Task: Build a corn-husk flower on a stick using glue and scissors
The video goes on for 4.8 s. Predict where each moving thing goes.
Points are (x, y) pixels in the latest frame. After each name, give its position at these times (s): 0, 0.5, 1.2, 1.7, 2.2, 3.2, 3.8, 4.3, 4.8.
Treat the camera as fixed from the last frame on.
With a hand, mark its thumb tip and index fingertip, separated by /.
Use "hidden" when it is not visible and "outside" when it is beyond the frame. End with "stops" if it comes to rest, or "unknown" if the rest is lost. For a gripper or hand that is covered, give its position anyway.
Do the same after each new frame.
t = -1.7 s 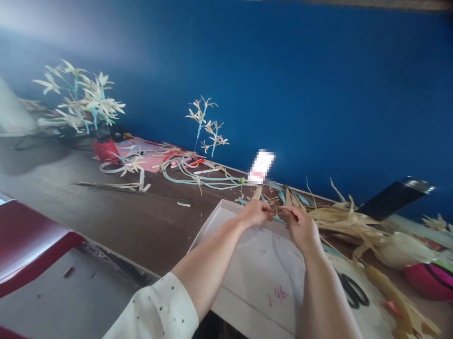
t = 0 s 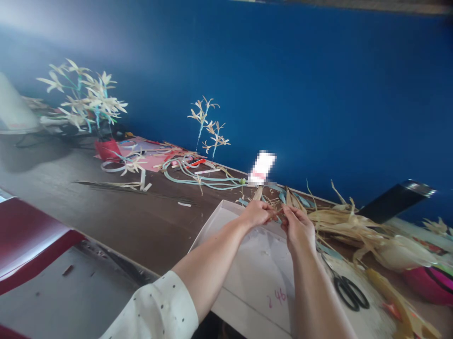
small tuft of thin corn-husk strips: (277, 211) (275, 202) (274, 202) (276, 203) (280, 209) (274, 203) (282, 214) stops
right hand: (283, 204)/(283, 206) (287, 207)/(285, 208) (292, 206)/(290, 208) (293, 207)/(293, 210) (292, 207)/(293, 210) (293, 206)/(290, 208) (288, 205)/(285, 206) stops

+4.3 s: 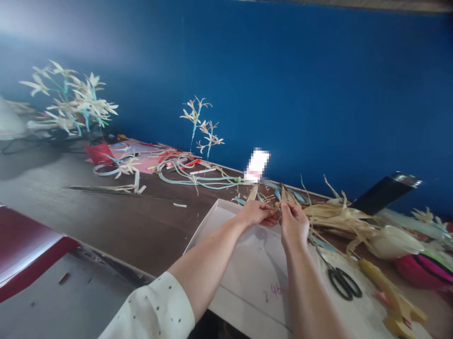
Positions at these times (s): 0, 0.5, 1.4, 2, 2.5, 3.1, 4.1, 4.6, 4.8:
small tuft of thin corn-husk strips: (276, 212) (275, 209) (274, 206) (272, 204) (270, 201) (273, 202) (260, 189) (257, 194) (255, 195)
left hand: (280, 211)/(278, 215) (277, 206)/(275, 212) (280, 208)/(274, 211) (277, 205)/(271, 208) (272, 203)/(270, 207) (272, 203)/(270, 208) (257, 192)/(260, 196) (254, 197)/(257, 201) (252, 200)/(255, 203)
right hand: (282, 202)/(279, 202) (281, 201)/(279, 203) (279, 204)/(280, 204) (278, 203)/(279, 203) (276, 204)/(276, 200) (276, 203)/(277, 200) (289, 199)/(287, 199) (276, 211)/(274, 210) (273, 216)/(272, 219)

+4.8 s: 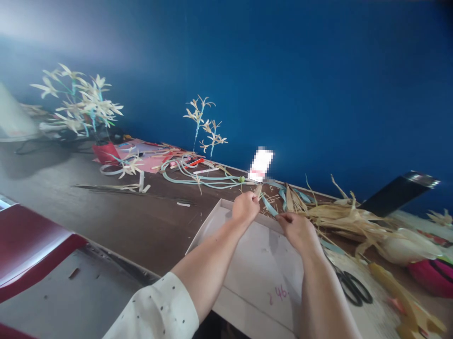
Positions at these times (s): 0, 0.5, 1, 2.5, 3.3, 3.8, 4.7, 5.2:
left hand: (256, 200)/(259, 203) (255, 214)/(253, 210) (255, 213)/(253, 209) (255, 214)/(253, 209) (256, 214)/(255, 211) (255, 213)/(254, 209) stops
right hand: (278, 217)/(277, 219) (274, 227)/(275, 228) (268, 215)/(268, 216) (293, 204)/(292, 201) unknown

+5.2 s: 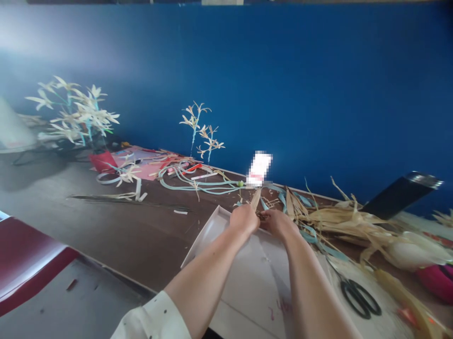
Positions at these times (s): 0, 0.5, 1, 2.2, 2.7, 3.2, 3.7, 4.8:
left hand: (254, 217)/(250, 214) (251, 218)/(250, 216) (251, 220)/(249, 218) (242, 205)/(244, 208) (236, 199)/(240, 200) (240, 200)/(243, 203) (243, 201)/(246, 204) (247, 203)/(250, 207)
right hand: (258, 222)/(260, 216) (272, 222)/(272, 224) (267, 230)/(268, 228) (264, 217)/(263, 211) (263, 218)/(262, 220) (282, 211)/(283, 211) (287, 215)/(287, 215) (282, 219)/(279, 219)

